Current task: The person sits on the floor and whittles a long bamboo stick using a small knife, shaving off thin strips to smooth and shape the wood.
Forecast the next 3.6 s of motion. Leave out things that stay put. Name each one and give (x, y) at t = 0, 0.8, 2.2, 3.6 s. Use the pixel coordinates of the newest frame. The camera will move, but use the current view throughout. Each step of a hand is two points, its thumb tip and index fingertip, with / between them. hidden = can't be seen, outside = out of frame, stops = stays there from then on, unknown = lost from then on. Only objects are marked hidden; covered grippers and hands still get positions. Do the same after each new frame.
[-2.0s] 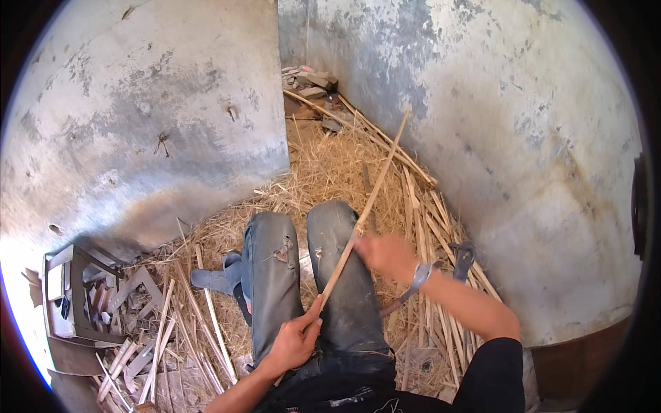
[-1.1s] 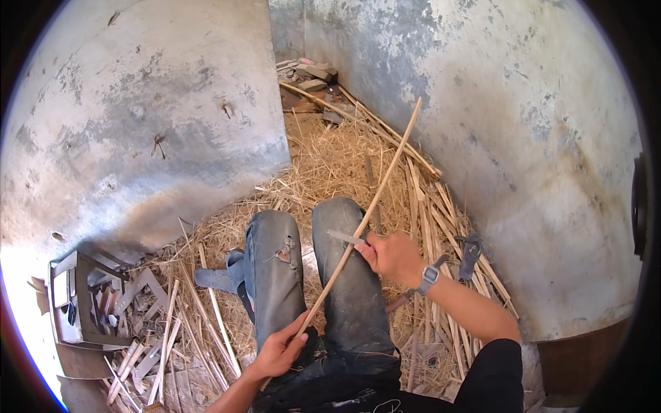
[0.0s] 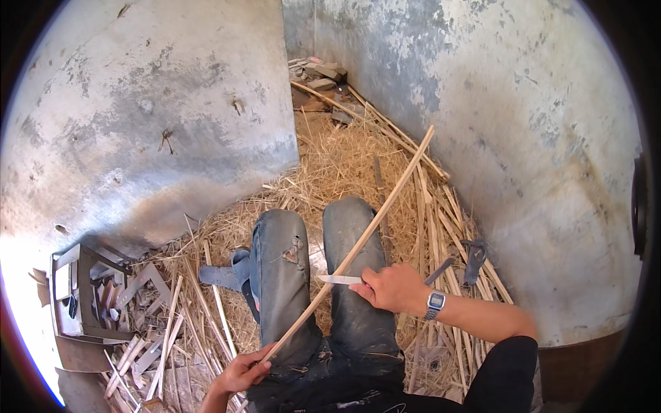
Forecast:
small knife with pink handle: (356, 281) (362, 270) (363, 257) (381, 209)
left hand: (268, 364)/(274, 347) (266, 359)/(275, 342) (270, 362)/(271, 340) (256, 364)/(258, 343)
right hand: (358, 278)/(383, 278) (355, 278)/(375, 276) (367, 248)/(387, 254) (383, 218)/(401, 229)

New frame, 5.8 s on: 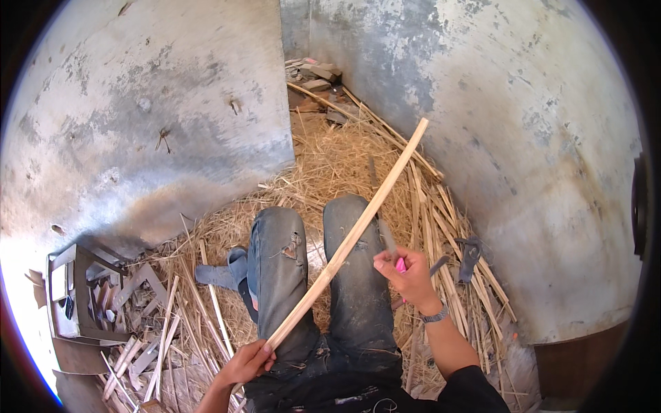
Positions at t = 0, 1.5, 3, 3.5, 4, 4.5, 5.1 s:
small knife with pink handle: (393, 251) (368, 224) (421, 231) (392, 180) (357, 261) (390, 192) (358, 255)
left hand: (269, 345)/(273, 359) (288, 345)/(291, 328) (288, 338)/(296, 326) (287, 336)/(298, 328) (289, 340)/(298, 329) (290, 342)/(286, 327) (295, 339)/(294, 327)
right hand: (379, 263)/(378, 255) (379, 230)/(370, 215) (412, 234)/(413, 227) (397, 188)/(391, 166) (366, 267)/(351, 249) (399, 198)/(394, 180) (366, 262)/(355, 245)

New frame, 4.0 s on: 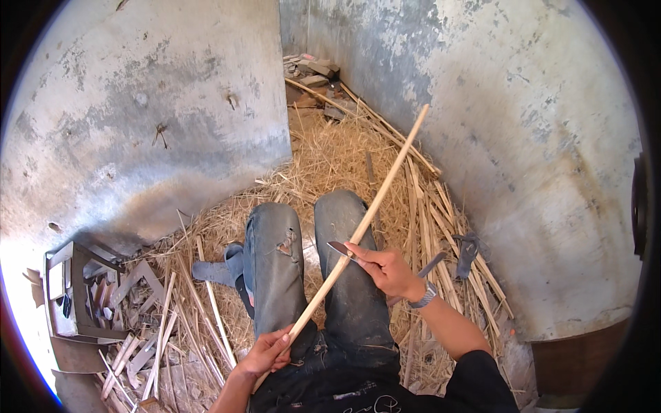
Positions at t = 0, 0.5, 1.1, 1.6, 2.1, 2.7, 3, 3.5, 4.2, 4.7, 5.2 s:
long bamboo stick: (348, 254) (349, 252) (347, 253) (349, 250) (349, 244) (344, 240) (346, 239) (354, 236) (336, 153) (313, 84) (339, 108)
small knife with pink handle: (354, 257) (388, 187) (355, 251) (383, 242) (399, 226) (368, 197) (339, 297) (384, 243) (395, 242) (338, 152) (342, 98)
left hand: (286, 337)/(295, 326) (287, 338)/(283, 323) (292, 336)/(291, 323) (296, 332)/(293, 319) (288, 326)/(298, 318) (283, 324)/(305, 323) (283, 323)/(306, 322) (298, 318)/(316, 316) (283, 280)/(318, 273) (290, 222)/(314, 205) (286, 195)/(305, 184)
right hand: (363, 263)/(348, 244) (396, 194)/(392, 176) (364, 258)/(352, 241) (370, 249)/(372, 244) (379, 238)/(378, 236) (380, 211)/(366, 191) (349, 297)/(326, 290) (369, 251)/(370, 241) (376, 243)/(379, 232) (306, 157)/(300, 157) (346, 97)/(342, 79)

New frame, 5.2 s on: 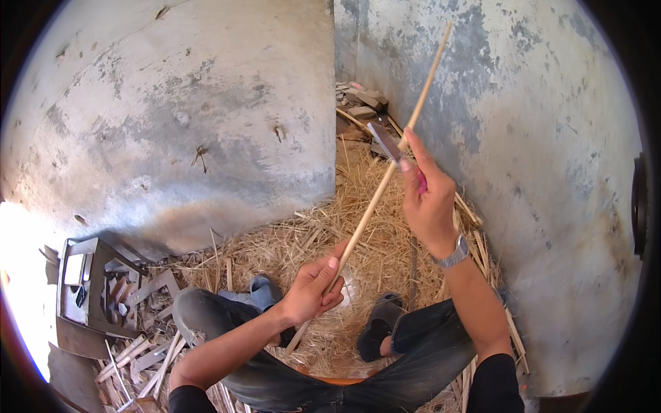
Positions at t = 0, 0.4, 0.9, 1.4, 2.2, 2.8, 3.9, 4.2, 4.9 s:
long bamboo stick: (393, 165) (395, 153) (380, 149) (391, 155) (382, 157) (378, 156) (371, 157) (379, 157) (383, 162)
small knife with pink handle: (400, 159) (403, 145) (361, 206) (390, 161) (375, 177) (373, 175) (330, 247) (347, 222) (357, 226)
left hand: (330, 255)/(349, 242) (334, 237)/(351, 226) (325, 230)/(342, 224) (334, 250)/(343, 241) (332, 264)/(330, 246) (330, 258)/(334, 241) (335, 259)/(328, 238) (333, 254)/(337, 242) (319, 249)/(339, 243)
right hand: (404, 158)/(402, 137) (412, 162)/(407, 132) (363, 214)/(349, 192) (399, 177)/(394, 151) (364, 227)/(346, 206) (373, 203)/(362, 179) (351, 255)/(329, 238) (362, 232)/(345, 209) (360, 244)/(338, 222)

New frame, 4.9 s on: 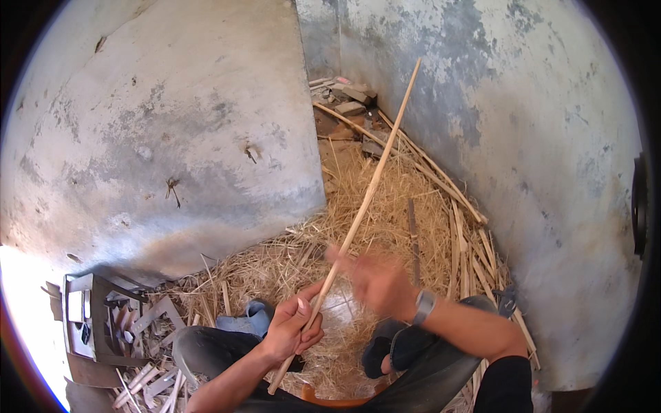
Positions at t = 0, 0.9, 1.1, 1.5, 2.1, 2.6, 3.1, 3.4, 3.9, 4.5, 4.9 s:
long bamboo stick: (375, 183) (345, 159) (338, 150) (331, 144) (100, 271) (233, 330) (263, 337) (289, 319) (293, 306) stops
small knife with pink handle: (346, 266) (366, 255) (352, 281) (348, 310) (346, 297) (418, 228) (410, 239) (425, 224) (423, 206) (332, 280) (330, 281)
left hand: (303, 296)/(328, 282) (279, 296)/(318, 267) (288, 304)/(309, 261) (289, 306)/(301, 258) (252, 319)/(240, 285) (273, 301)/(289, 279) (295, 305)/(312, 279) (366, 370)/(378, 329) (299, 308)/(296, 306) (306, 298)/(295, 302) (301, 301)/(288, 305)
right hand: (352, 284)/(323, 265) (349, 269)/(357, 269) (332, 300)/(350, 298) (340, 319)/(353, 313) (323, 320)/(325, 306) (388, 221)/(386, 204) (379, 239)/(379, 240) (406, 208)/(403, 218) (427, 188)/(413, 194) (330, 284)/(343, 287) (338, 276)/(353, 276)

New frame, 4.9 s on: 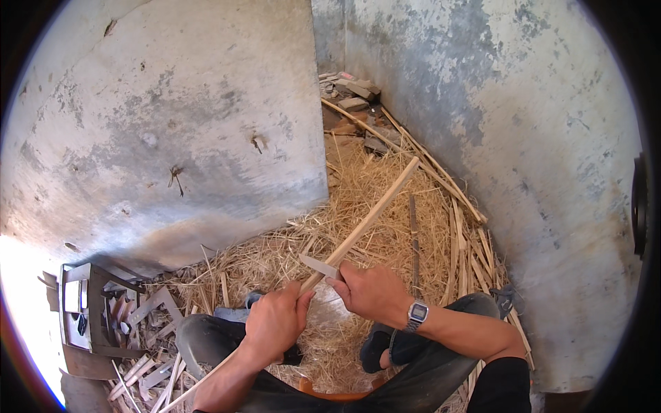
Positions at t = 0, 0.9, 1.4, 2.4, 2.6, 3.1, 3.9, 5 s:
long bamboo stick: (294, 296) (283, 295) (293, 291) (295, 274) (305, 267) (306, 278) (296, 295) (296, 307)
small knife with pink handle: (336, 273) (432, 179) (325, 279) (339, 249) (338, 246) (365, 252) (405, 212) (519, 177)
left hand: (306, 291)/(293, 296) (291, 290)/(292, 276) (302, 295)/(281, 250) (308, 272)/(269, 232) (311, 271)/(272, 229) (313, 280)/(282, 243) (311, 290)/(284, 252) (299, 312)/(304, 293)
right hand: (343, 268)/(358, 268) (427, 188)/(424, 201) (329, 290)/(344, 284) (333, 256)/(354, 251) (341, 257)/(354, 257) (339, 268)/(351, 246) (387, 206)/(391, 218) (513, 165)/(505, 175)

